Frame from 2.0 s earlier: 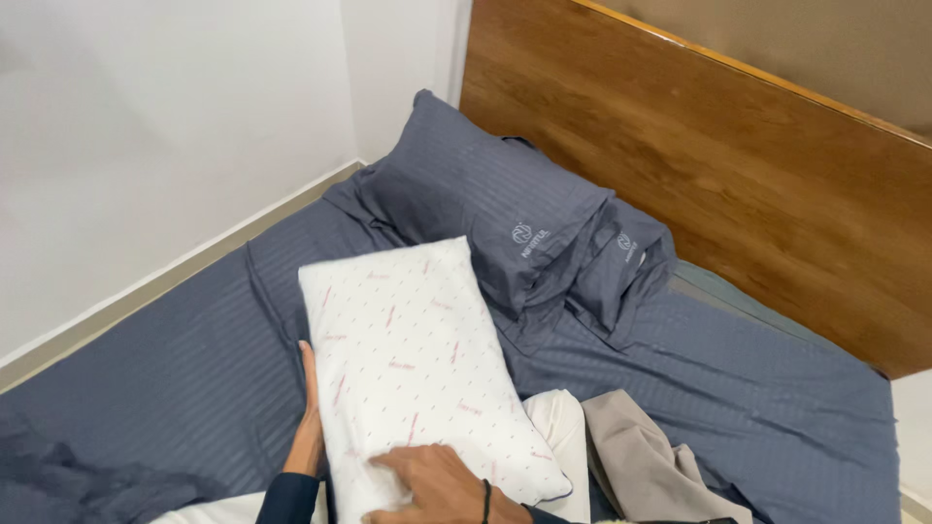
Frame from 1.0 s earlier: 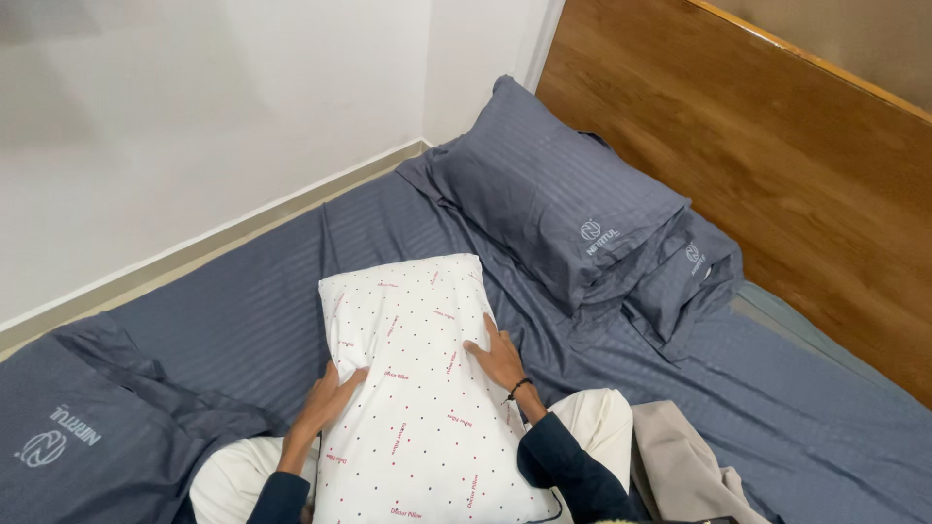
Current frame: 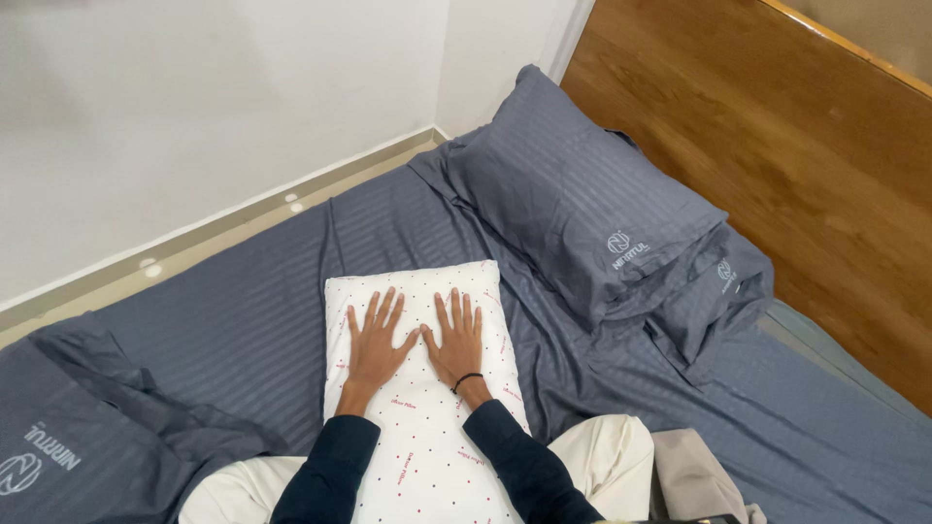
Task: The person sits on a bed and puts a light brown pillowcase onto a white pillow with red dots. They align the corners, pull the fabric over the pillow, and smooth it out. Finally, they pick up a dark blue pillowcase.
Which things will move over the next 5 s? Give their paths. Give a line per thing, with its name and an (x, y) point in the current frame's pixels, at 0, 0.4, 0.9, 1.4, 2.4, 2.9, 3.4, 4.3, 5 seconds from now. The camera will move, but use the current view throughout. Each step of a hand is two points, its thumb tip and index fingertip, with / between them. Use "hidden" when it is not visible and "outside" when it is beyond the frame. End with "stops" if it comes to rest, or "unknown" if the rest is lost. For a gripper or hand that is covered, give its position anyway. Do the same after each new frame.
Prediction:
white pillow with red dots: (419, 400) (419, 414) (428, 424) (440, 434) (446, 425) (439, 441) (471, 461) (471, 512) (471, 512)
light brown pillowcase: (696, 477) (696, 477) (696, 477) (696, 477) (696, 477) (696, 477) (696, 477) (558, 329) (523, 397)
left hand: (417, 332)/(401, 296) (386, 343)/(355, 314) (350, 385)/(325, 373) (379, 447)/(342, 416) (453, 398)/(440, 359) (411, 380)/(352, 358) (483, 394)/(468, 344) (530, 367)/(475, 270) (451, 414)/(462, 370)
right hand: (423, 328)/(439, 294) (440, 359)/(471, 321) (496, 350)/(514, 328) (508, 415)/(526, 395) (469, 392)/(477, 354) (470, 388)/(503, 349) (605, 437)/(608, 409) (674, 374)/(680, 363) (559, 432)/(545, 406)

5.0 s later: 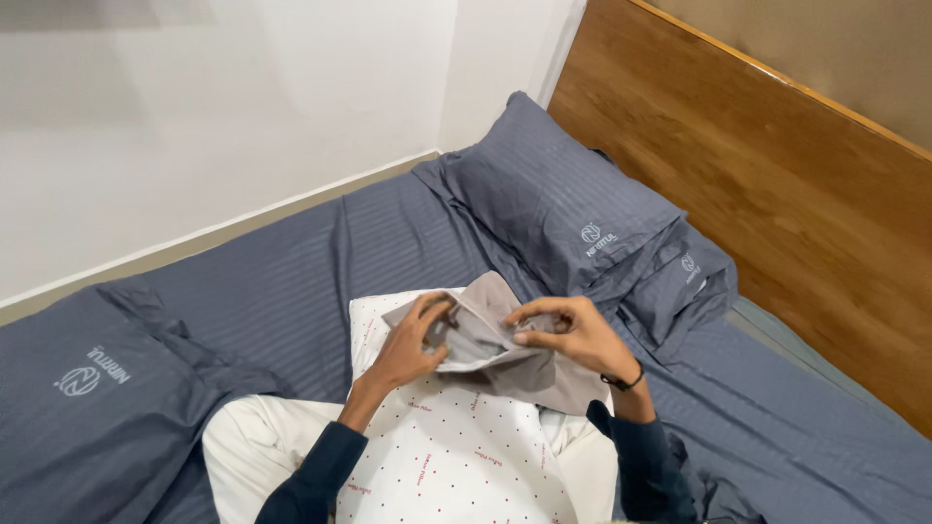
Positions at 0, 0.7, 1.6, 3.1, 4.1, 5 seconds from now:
white pillow with red dots: (451, 444) (451, 444) (451, 444) (429, 415) (440, 415) (422, 409)
light brown pillowcase: (502, 349) (422, 253) (423, 396) (422, 239) (415, 240) (410, 234)
left hand: (440, 349)/(450, 314) (294, 231)/(289, 199) (366, 383)/(375, 380) (387, 353)/(361, 356) (371, 316)/(370, 312) (383, 296)/(374, 296)
right hand: (520, 343)/(511, 326) (583, 223)/(574, 211) (500, 382)/(483, 375) (476, 359)/(486, 368) (514, 387)/(508, 394) (483, 369)/(482, 351)

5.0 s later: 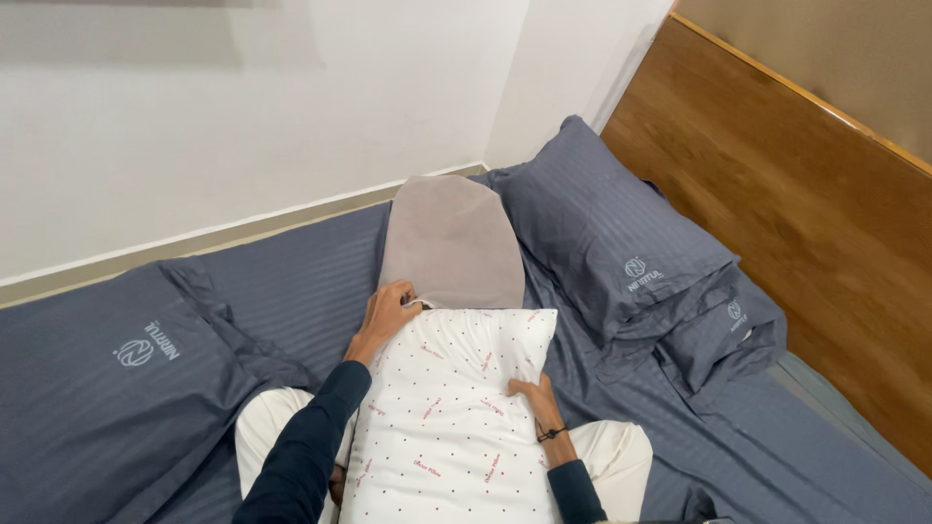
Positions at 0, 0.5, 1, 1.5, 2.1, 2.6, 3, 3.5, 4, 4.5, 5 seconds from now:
left hand: (418, 303)/(409, 302) (440, 305)/(433, 297) (475, 292)/(477, 286) (425, 265)/(424, 260) (428, 287)/(429, 280) (432, 311)/(456, 306) (491, 294)/(488, 289) (507, 311)/(512, 299) (398, 294)/(404, 289) (377, 303)/(391, 295) (384, 308)/(390, 294)
right hand: (509, 387)/(509, 369) (493, 348)/(496, 346) (461, 368)/(469, 341) (544, 413)/(550, 399) (500, 376)/(509, 352) (490, 373)/(502, 348) (481, 349)/(485, 332) (482, 337)/(496, 327) (480, 353)/(489, 324) (385, 372)/(375, 338) (428, 336)/(415, 308)

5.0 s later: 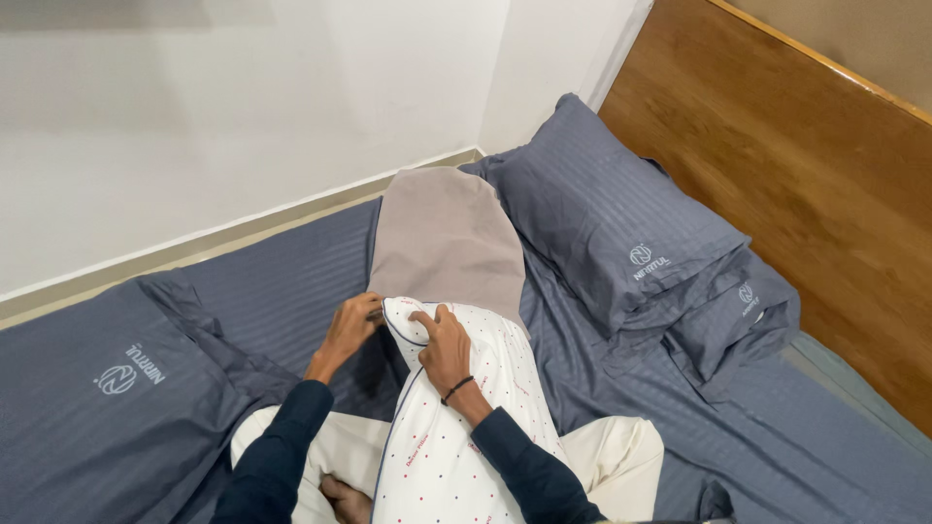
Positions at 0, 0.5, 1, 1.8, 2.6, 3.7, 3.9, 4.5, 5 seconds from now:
white pillow with red dots: (466, 422) (466, 420) (469, 423) (448, 420) (438, 426) (441, 449) (442, 448) (441, 439) (457, 428)
light brown pillowcase: (447, 240) (453, 247) (446, 255) (443, 250) (436, 261) (439, 268) (442, 265) (443, 256) (445, 258)
left hand: (383, 318)/(388, 303) (391, 308)/(388, 300) (389, 340)/(384, 334) (377, 341)/(376, 335) (485, 314)/(498, 303) (509, 361)/(510, 357) (478, 351)/(479, 341) (356, 346)/(351, 332) (383, 337)/(378, 314)
right hand: (429, 346)/(414, 318) (384, 382)/(394, 322) (385, 381)/(387, 338) (464, 352)/(483, 325) (472, 367)/(482, 342) (481, 367)/(486, 361) (492, 364)/(498, 360) (485, 362)/(496, 333) (366, 396)/(382, 338)

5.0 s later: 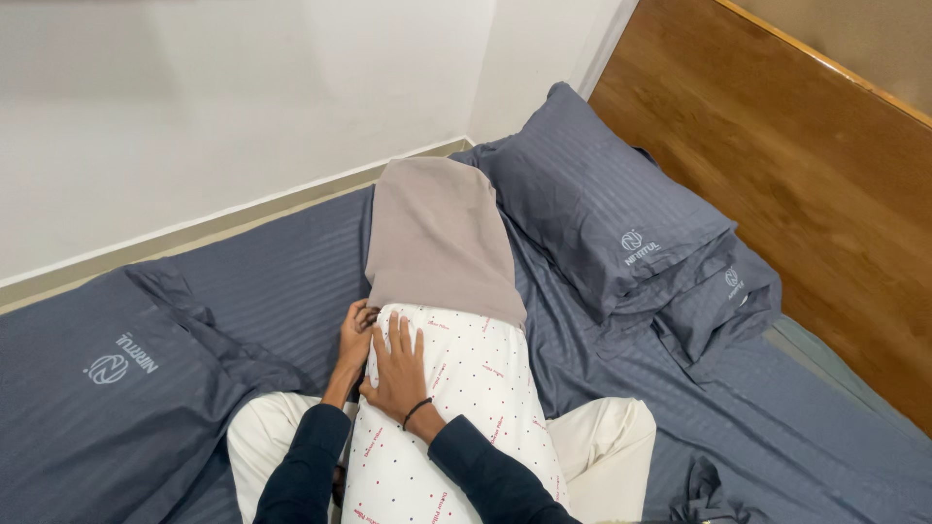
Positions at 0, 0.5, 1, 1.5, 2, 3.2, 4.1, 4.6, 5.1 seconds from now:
white pillow with red dots: (454, 410) (462, 408) (460, 411) (459, 414) (460, 420) (462, 417) (446, 414) (436, 415) (430, 424)
light brown pillowcase: (441, 243) (445, 242) (443, 246) (444, 241) (442, 252) (449, 252) (452, 253) (436, 258) (435, 262)
left hand: (379, 322)/(374, 299) (386, 319)/(381, 311) (380, 326)/(370, 308) (383, 327)/(386, 319) (360, 331)/(355, 321) (384, 345)/(384, 320) (411, 325)/(423, 312) (494, 315)/(499, 312) (498, 347)/(498, 345)
right hand: (364, 380)/(380, 322) (380, 380)/(389, 323) (372, 380)/(390, 328) (365, 388)/(387, 334) (376, 380)/(391, 332) (375, 399)/(392, 346) (516, 340)/(512, 352) (480, 347)/(476, 341) (486, 353)/(485, 356)

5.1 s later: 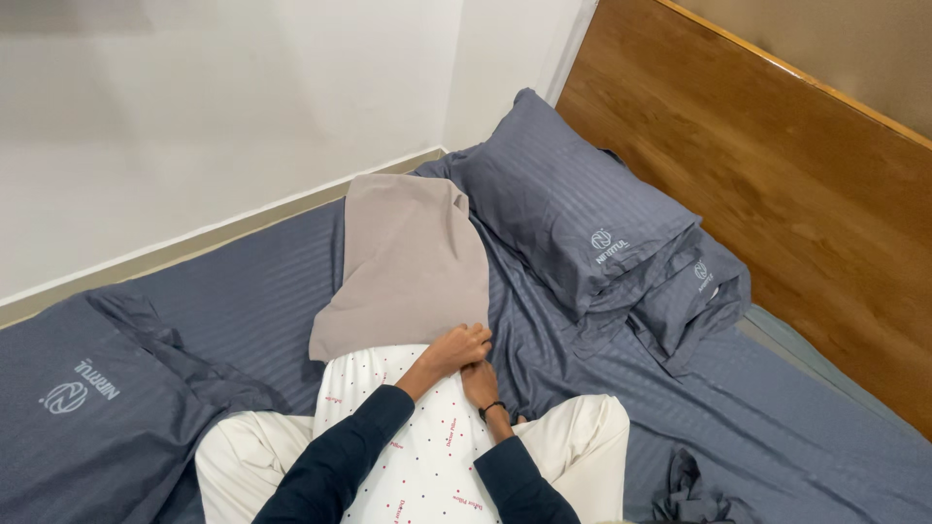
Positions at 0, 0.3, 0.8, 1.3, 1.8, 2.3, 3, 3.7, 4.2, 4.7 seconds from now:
white pillow with red dots: (411, 434) (414, 435) (419, 428) (415, 434) (413, 432) (423, 418) (425, 426) (437, 429) (438, 433) (435, 441)
light brown pillowcase: (408, 269) (409, 264) (413, 265) (412, 265) (413, 268) (424, 255) (423, 252) (417, 249) (419, 253) (419, 256)
left hand: (474, 350)/(474, 349) (472, 346)/(473, 346) (371, 342)/(379, 327) (359, 356)/(357, 350) (326, 368)/(326, 360) (367, 335)/(362, 319) (375, 333)/(370, 313) (360, 334)/(356, 308) (367, 354)/(365, 344) (375, 358)/(380, 343)
right hand: (465, 358)/(464, 361) (472, 352)/(481, 355) (475, 339)/(485, 334) (474, 341)/(473, 326) (487, 343)/(488, 324) (500, 323)/(499, 289) (466, 361)/(463, 319) (363, 402)/(368, 342) (362, 399)/(373, 345) (357, 408)/(376, 359)

